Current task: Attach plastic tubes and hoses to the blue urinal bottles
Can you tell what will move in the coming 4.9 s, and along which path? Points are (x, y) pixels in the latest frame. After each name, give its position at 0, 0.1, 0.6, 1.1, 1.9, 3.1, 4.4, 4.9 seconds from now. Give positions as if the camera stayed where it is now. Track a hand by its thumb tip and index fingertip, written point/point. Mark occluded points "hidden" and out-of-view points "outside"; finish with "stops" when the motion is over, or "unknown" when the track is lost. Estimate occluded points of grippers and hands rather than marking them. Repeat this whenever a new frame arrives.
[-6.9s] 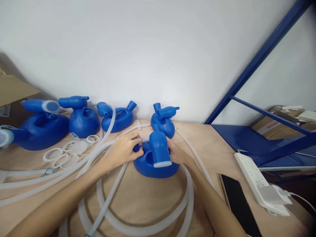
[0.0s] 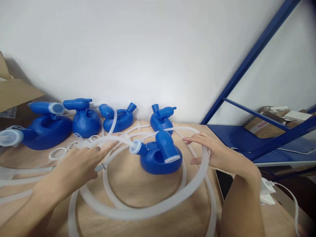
translucent corrugated hose with cap: (141, 213) (141, 201) (142, 203) (141, 217) (137, 215) (135, 228) (139, 229) (170, 221)
left hand: (95, 167)/(114, 142) (94, 165)/(113, 140) (98, 150)/(106, 137) (109, 151)/(116, 153) (118, 135)/(118, 141) (124, 142)/(129, 132) (141, 136)/(146, 128) (142, 140)/(147, 140)
right hand: (189, 161)/(182, 141) (191, 160)/(183, 141) (200, 153)/(193, 137) (188, 154)/(184, 138) (182, 160)/(173, 132) (172, 168)/(162, 143) (177, 166)/(162, 148) (175, 161)/(162, 137)

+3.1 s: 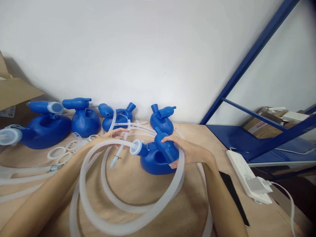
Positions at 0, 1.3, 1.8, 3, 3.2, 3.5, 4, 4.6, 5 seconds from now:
translucent corrugated hose with cap: (133, 226) (137, 227) (167, 219) (171, 206) (171, 208) (171, 208) (171, 210) (169, 214) (170, 213)
left hand: (123, 141)/(128, 132) (139, 135)/(145, 127) (141, 139)/(145, 139) (154, 146)/(144, 152) (156, 148)/(149, 153) (144, 147)/(133, 153) (151, 143)/(146, 153) (154, 148)/(143, 154) (153, 148)/(145, 154)
right hand: (170, 167)/(161, 142) (175, 166)/(160, 147) (174, 161)/(161, 136) (167, 152)/(156, 141) (169, 154)/(158, 142) (170, 150)/(160, 140) (171, 147)/(161, 137) stops

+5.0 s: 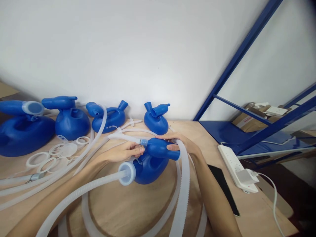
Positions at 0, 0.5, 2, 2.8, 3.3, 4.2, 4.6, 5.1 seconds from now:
blue urinal bottle: (149, 168) (148, 168) (148, 169) (147, 171) (147, 171) (147, 171) (146, 172) (145, 175)
left hand: (147, 149)/(138, 156) (142, 146)/(138, 153) (145, 144)/(134, 153) (143, 148)/(132, 150) unknown

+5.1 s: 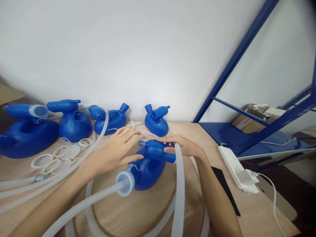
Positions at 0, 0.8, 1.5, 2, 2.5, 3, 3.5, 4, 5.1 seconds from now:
blue urinal receiver cup with white rim: (159, 151) (169, 155) (123, 103) (170, 116) (161, 122) (140, 135) (136, 140) (137, 143) (134, 144)
translucent round lid with strap: (72, 151) (72, 151) hidden hidden (66, 152) (120, 129) (117, 137) (118, 140) (117, 140)
left hand: (142, 152)/(143, 142) (148, 154)/(151, 151) (115, 124)/(106, 99) unknown
right hand: (162, 151)/(152, 139) (181, 156)/(167, 136) (154, 149)/(152, 120) (151, 129)/(172, 107) (161, 132)/(163, 108) (152, 141)/(139, 124) (150, 145)/(130, 131) (145, 149)/(128, 137) (133, 152)/(144, 125)

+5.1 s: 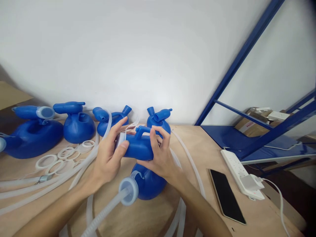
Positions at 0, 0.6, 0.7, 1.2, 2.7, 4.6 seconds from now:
blue urinal receiver cup with white rim: (139, 147) (138, 148) (136, 147) (143, 158) (145, 157) (171, 163)
translucent round lid with strap: (121, 142) (119, 144) (119, 142) (130, 166) hidden (189, 166)
left hand: (127, 140)/(129, 118) (128, 140)/(129, 115) (128, 137)/(131, 117) (136, 158)/(146, 150) (136, 154)/(144, 151) (151, 159)/(154, 157)
right hand: (137, 154)/(149, 128) (134, 156)/(149, 128) (130, 160)/(148, 129) (154, 144)/(145, 130) (147, 151)/(137, 129) unknown

